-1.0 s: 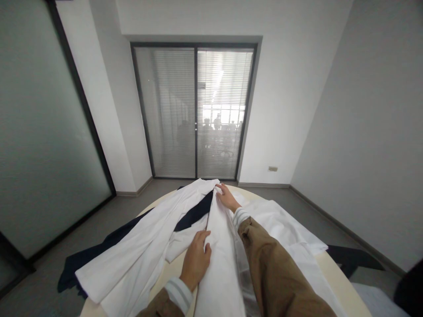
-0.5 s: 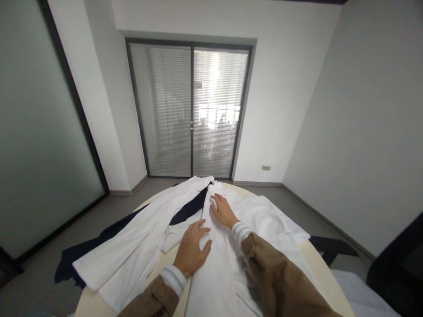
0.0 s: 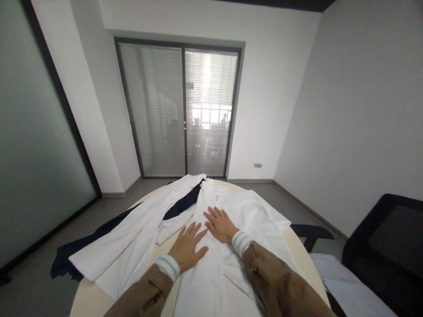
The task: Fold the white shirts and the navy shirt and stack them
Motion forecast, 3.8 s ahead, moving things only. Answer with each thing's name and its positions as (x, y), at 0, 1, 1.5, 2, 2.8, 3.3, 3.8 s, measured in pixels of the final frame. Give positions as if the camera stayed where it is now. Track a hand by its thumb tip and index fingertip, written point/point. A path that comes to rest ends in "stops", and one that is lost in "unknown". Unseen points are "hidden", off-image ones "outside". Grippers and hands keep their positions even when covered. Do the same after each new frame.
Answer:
white shirt: (221, 255) (237, 248) (233, 251) (242, 252) (246, 252) (247, 245) (237, 247)
left hand: (205, 248)/(208, 231) (208, 262)/(215, 241) (208, 263)/(215, 243) (238, 248)/(244, 230) (244, 247)/(245, 232) (247, 249)/(249, 231) (233, 219)/(235, 219)
right hand: (207, 224)/(204, 213) (259, 203)/(258, 198) (251, 204)/(248, 199) (257, 213)/(255, 194) (262, 214)/(255, 202) (260, 208)/(251, 195) unknown

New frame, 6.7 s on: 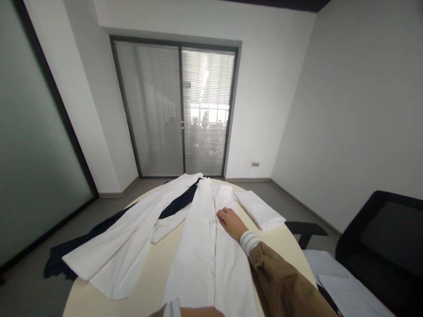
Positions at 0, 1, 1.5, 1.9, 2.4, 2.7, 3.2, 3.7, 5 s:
white shirt: (211, 248) (212, 253) (212, 253) (211, 253) (212, 245) (214, 244) (215, 244) (217, 238) (211, 220)
right hand: (219, 217)/(217, 216) (220, 213)/(218, 213) (222, 216)/(219, 216) (220, 215)/(217, 215) (217, 221)/(211, 212) (215, 223)/(212, 211) (218, 223)/(218, 212) (230, 199)/(228, 193) (217, 193)/(217, 190)

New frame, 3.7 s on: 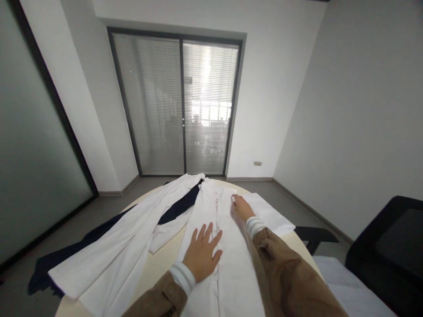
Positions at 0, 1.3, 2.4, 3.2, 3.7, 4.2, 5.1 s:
white shirt: (221, 248) (214, 227) (209, 225) (221, 231) (223, 250) (216, 268) (215, 272)
left hand: (219, 252)/(222, 231) (219, 253)/(223, 230) (219, 253)/(223, 231) (223, 236)/(224, 222) (213, 238)/(214, 230) (185, 226)/(192, 231) (192, 227)/(195, 224)
right hand: (235, 204)/(232, 197) (220, 196)/(220, 193) (215, 193)/(216, 193) (222, 181)/(221, 180) (217, 190)/(214, 187) (210, 316)/outside (244, 310)/(228, 304)

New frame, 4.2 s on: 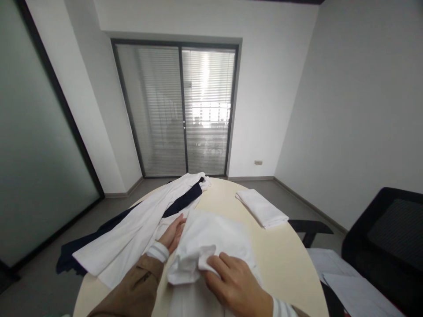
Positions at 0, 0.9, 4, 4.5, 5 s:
left hand: (186, 215)/(193, 220) (193, 217)/(195, 214) (198, 215)/(199, 216) (195, 232)/(192, 233) unknown
right hand: (206, 278)/(209, 280) (233, 270)/(222, 271) (237, 220)/(239, 210) (240, 229)/(237, 215) (245, 250)/(235, 232)

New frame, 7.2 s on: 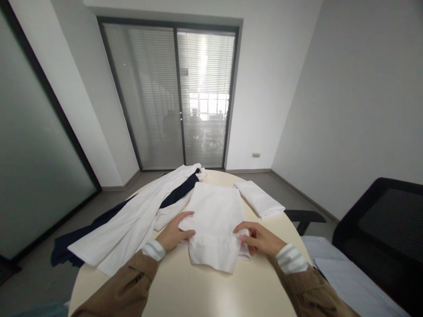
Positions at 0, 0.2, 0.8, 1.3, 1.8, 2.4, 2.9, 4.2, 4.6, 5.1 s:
white shirt: (217, 222) (216, 221) (215, 217) (215, 217) (216, 219) (215, 222) (215, 220) (213, 239) stops
left hand: (194, 232)/(193, 217) (196, 238)/(195, 222) (194, 221)/(191, 213) (191, 227)/(198, 218) (194, 235)/(198, 235) (200, 244)/(196, 239) (198, 242)/(202, 223) (203, 213)/(201, 201) (190, 213)/(192, 204) (190, 218)/(194, 210)
right hand: (238, 237)/(234, 235) (237, 239)/(233, 234) (239, 224)/(236, 214) (233, 236)/(231, 223) (229, 242)/(226, 240) (225, 259)/(221, 254) (210, 265)/(202, 234) (219, 207)/(222, 198) (228, 205)/(233, 199) (236, 203)/(235, 193)

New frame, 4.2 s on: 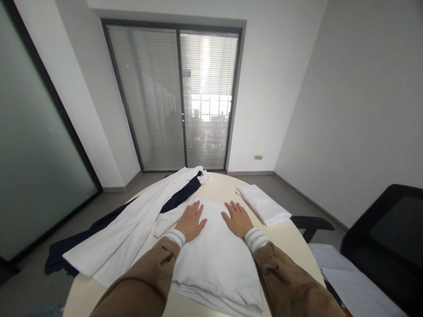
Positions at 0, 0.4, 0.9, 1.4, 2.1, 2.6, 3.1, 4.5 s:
white shirt: (215, 248) (214, 249) (215, 250) (212, 246) (214, 235) (214, 239) stops
left hand: (206, 220)/(203, 206) (192, 219)/(194, 210) (192, 226)/(196, 217) (193, 218)/(190, 200) (189, 223)/(190, 207) (184, 219)/(175, 223) (185, 214)/(179, 211) (205, 237)/(200, 219)
right hand: (222, 213)/(225, 203) (232, 211)/(237, 204) (241, 210)/(239, 199) (236, 205)/(230, 202) (236, 225)/(229, 209) (239, 221)/(241, 220) (235, 224)/(237, 221) (207, 233)/(203, 219)

